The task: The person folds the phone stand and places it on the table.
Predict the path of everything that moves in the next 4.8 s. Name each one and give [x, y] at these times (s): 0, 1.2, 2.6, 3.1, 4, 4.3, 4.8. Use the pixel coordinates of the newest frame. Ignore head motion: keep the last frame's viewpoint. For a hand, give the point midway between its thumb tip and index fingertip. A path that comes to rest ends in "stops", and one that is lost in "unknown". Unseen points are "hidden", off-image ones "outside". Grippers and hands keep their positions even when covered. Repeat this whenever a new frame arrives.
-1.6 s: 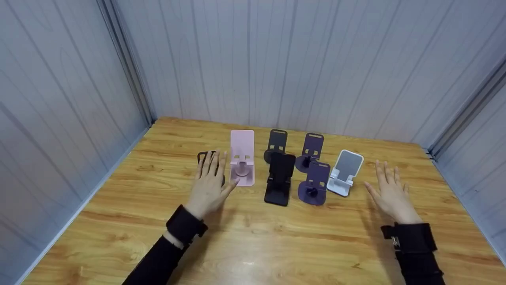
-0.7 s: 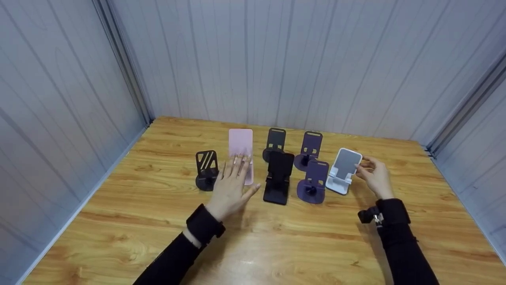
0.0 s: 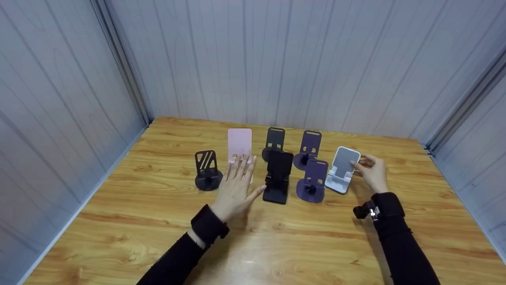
white folding phone stand: [342, 169] [335, 159] [308, 172] [309, 172] [311, 178] [308, 176] [300, 174]
left hand: [256, 171] [280, 164] [291, 182] [291, 181] [295, 185] [292, 184] [288, 176]
right hand: [352, 158] [345, 145] [314, 158] [311, 160] [316, 161] [313, 159] [303, 167]

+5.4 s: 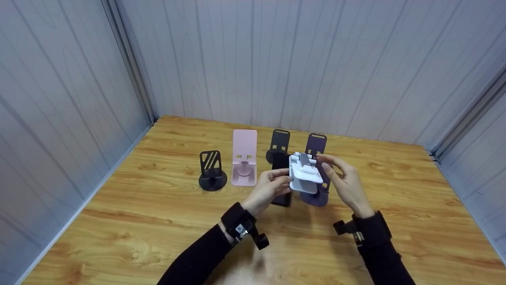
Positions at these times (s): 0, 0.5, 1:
right hand: [317, 160] [309, 170] [307, 171]

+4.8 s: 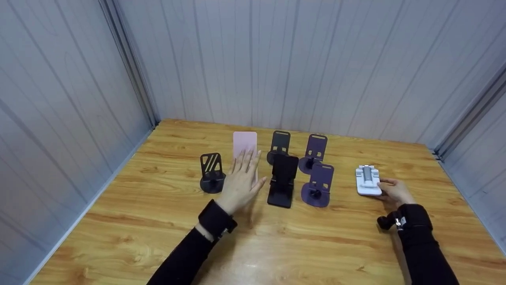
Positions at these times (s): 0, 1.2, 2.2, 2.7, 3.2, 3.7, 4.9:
left hand: [260, 162] [259, 163] [271, 173] [286, 186] [291, 191] [290, 188] [294, 188]
right hand: [377, 180] [363, 161] [332, 170] [329, 161] [324, 168] [329, 162] [317, 168]

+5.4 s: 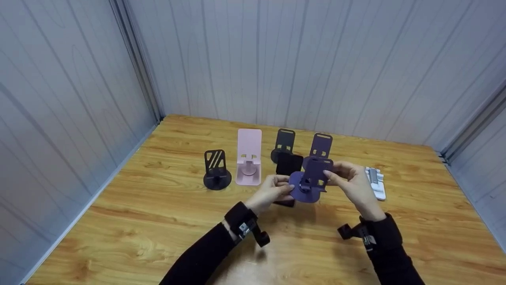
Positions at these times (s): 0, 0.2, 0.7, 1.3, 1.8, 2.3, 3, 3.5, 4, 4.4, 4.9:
right hand: [322, 171] [320, 171] [319, 172] [321, 174] [317, 184] [313, 186] [315, 180] [309, 179] [309, 181] stops

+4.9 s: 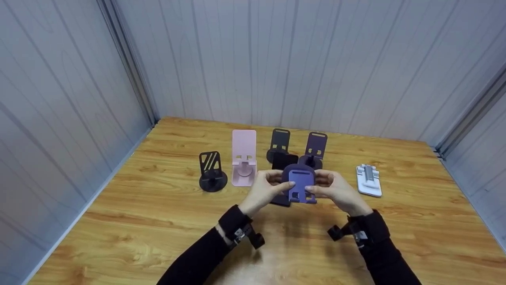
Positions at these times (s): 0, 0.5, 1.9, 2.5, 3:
purple round-base phone stand: [300, 184] [298, 186] [304, 181] [314, 180] [341, 176]
left hand: [291, 179] [290, 181] [287, 164] [281, 167] [269, 171]
right hand: [303, 182] [300, 184] [308, 174] [319, 174] [350, 170]

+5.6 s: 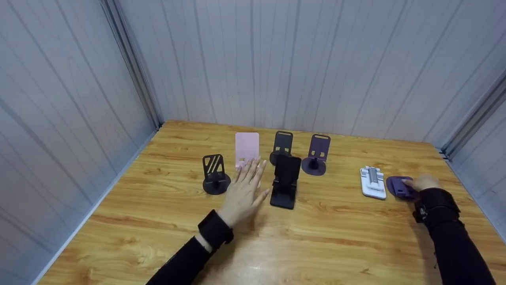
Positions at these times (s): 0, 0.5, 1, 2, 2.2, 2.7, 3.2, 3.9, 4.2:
left hand: [263, 174] [263, 174] [264, 174] [302, 181] [307, 185] stops

